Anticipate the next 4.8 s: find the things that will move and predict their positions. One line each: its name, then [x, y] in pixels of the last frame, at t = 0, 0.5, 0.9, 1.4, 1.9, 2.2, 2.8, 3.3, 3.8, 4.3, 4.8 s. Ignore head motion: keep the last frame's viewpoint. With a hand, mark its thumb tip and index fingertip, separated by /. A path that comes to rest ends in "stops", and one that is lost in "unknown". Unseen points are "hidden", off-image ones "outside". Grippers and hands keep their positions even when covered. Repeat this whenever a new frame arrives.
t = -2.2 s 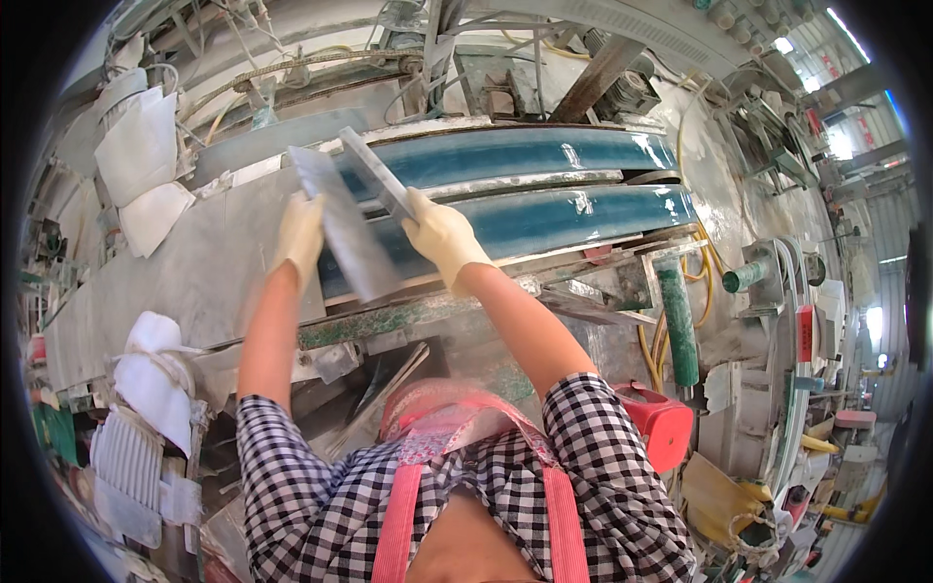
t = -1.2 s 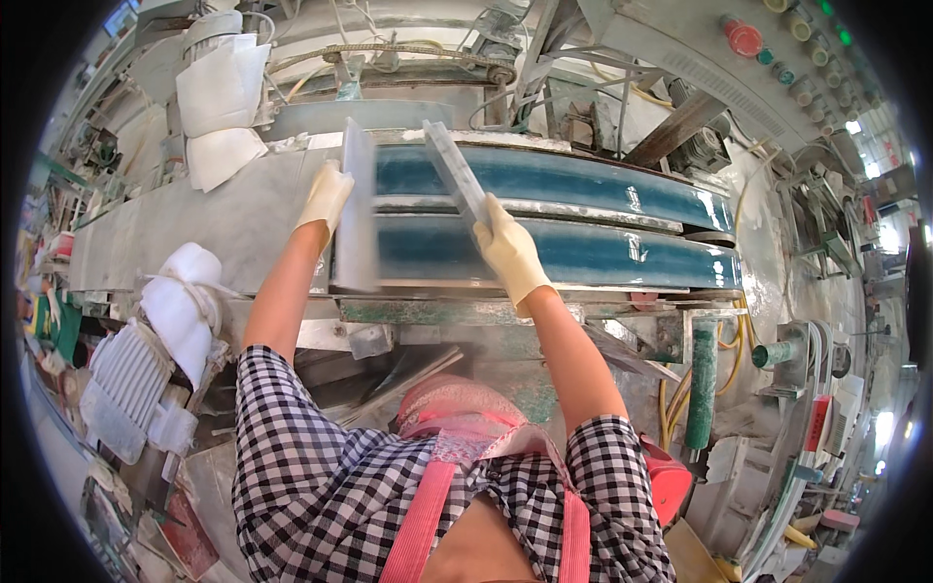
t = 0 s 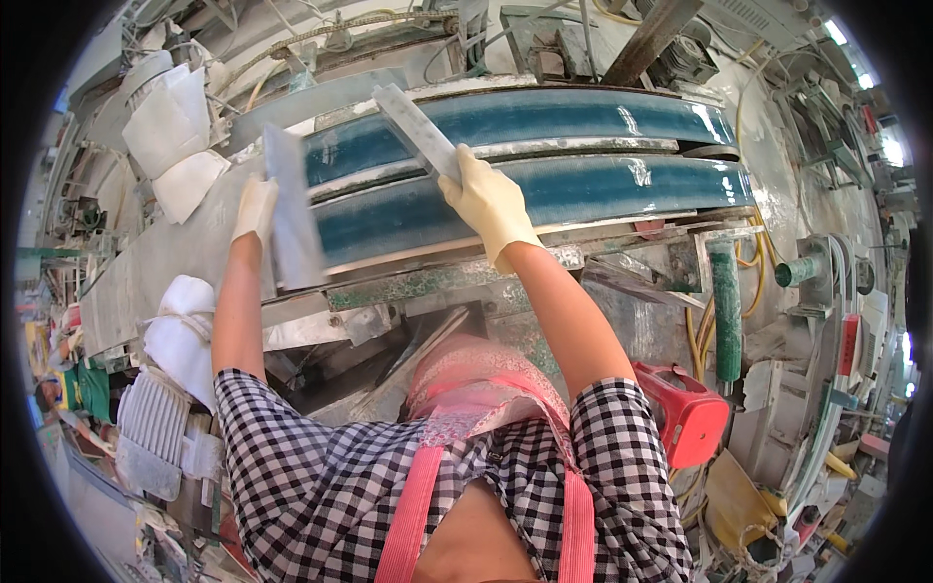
stack of grey marble tiles: [423, 137] [427, 146] [436, 149] [437, 149] [444, 147] [440, 139] [429, 202] [440, 194] [432, 190] stops
grey marble tile: hidden [253, 230] [255, 219] [248, 220] [422, 174] hidden hidden hidden hidden hidden hidden
left hand: [282, 178]/[286, 179] [357, 158]/[366, 162] [282, 217]/[246, 210] [253, 203]/[254, 195] [422, 161]/[430, 154] [392, 106]/[411, 75] [380, 226]/[368, 191] [306, 190]/[338, 170] [331, 184]/[353, 169] [359, 210]/[345, 174] [367, 223]/[352, 196]
right hand: [447, 180]/[465, 162] [443, 188]/[473, 145] [457, 184]/[483, 142] [459, 183]/[484, 143] [450, 188]/[489, 139] [465, 197]/[493, 144] [481, 217]/[460, 172] [548, 166]/[541, 149] unknown

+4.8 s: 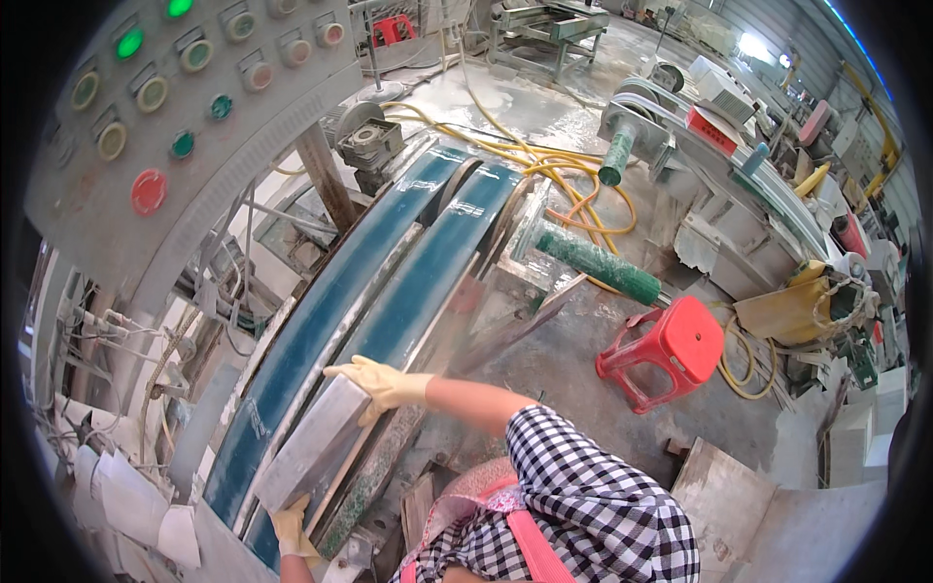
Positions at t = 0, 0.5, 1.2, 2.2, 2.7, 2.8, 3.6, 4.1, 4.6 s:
stack of grey marble tiles: [311, 445] [314, 435] [432, 484] outside [731, 580] [736, 582] hidden hidden hidden
left hand: [305, 497]/[281, 486] [309, 491]/[282, 481] [371, 523]/[369, 490] outside/[678, 582] [757, 542]/[748, 542] [764, 546]/[754, 544] unknown
right hand: [367, 422]/[331, 371] [366, 417]/[345, 381] [498, 477]/[493, 460] outside outside outside unknown

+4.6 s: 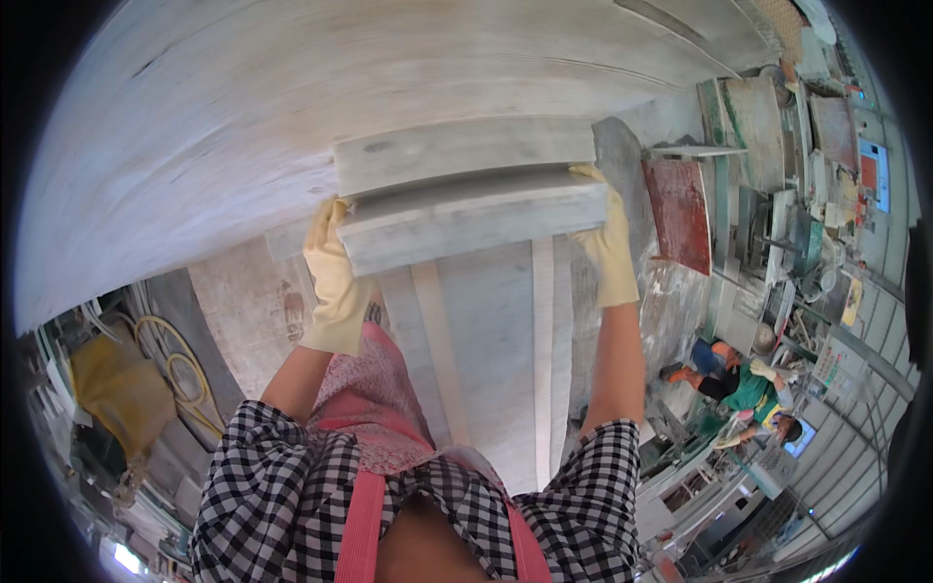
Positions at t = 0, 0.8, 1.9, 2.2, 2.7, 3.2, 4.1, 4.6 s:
stack of grey marble tiles: [472, 223] [475, 202] [475, 206] [480, 203] [498, 203] [490, 206] [478, 208] [481, 203]
left hand: [367, 218]/[354, 197] [360, 185]/[374, 189] [367, 211]/[370, 208] [385, 215]/[375, 201] [319, 234]/[315, 205] [365, 200]/[359, 181] [357, 206]/[370, 190] [350, 196]/[386, 187]
right hand: [574, 197]/[573, 172] [604, 162]/[589, 170] [600, 173]/[580, 173] [612, 174]/[588, 175] [616, 176]/[597, 171] [612, 177]/[589, 180] [603, 186]/[581, 196] [595, 200]/[583, 199]

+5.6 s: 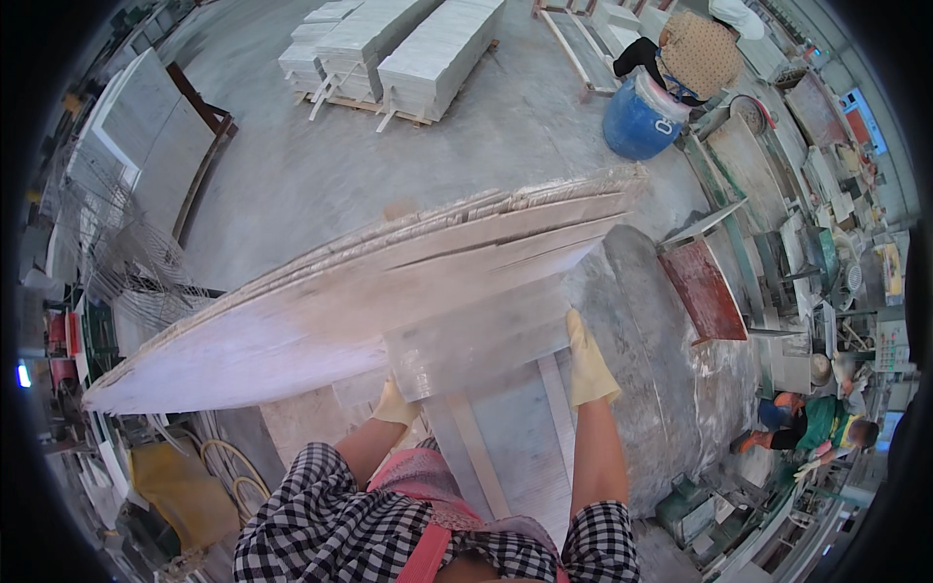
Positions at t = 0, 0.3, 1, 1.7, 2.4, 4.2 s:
stack of grey marble tiles: [481, 350] [481, 343] [498, 333] [498, 333] hidden hidden
left hand: [424, 382]/[426, 365] [416, 374]/[414, 359] [427, 451]/[433, 439] [513, 546]/[516, 531] outside outside
right hand: [576, 316]/[565, 318] [560, 330]/[580, 313] outside outside [320, 566]/[316, 556] [337, 581]/[335, 577]

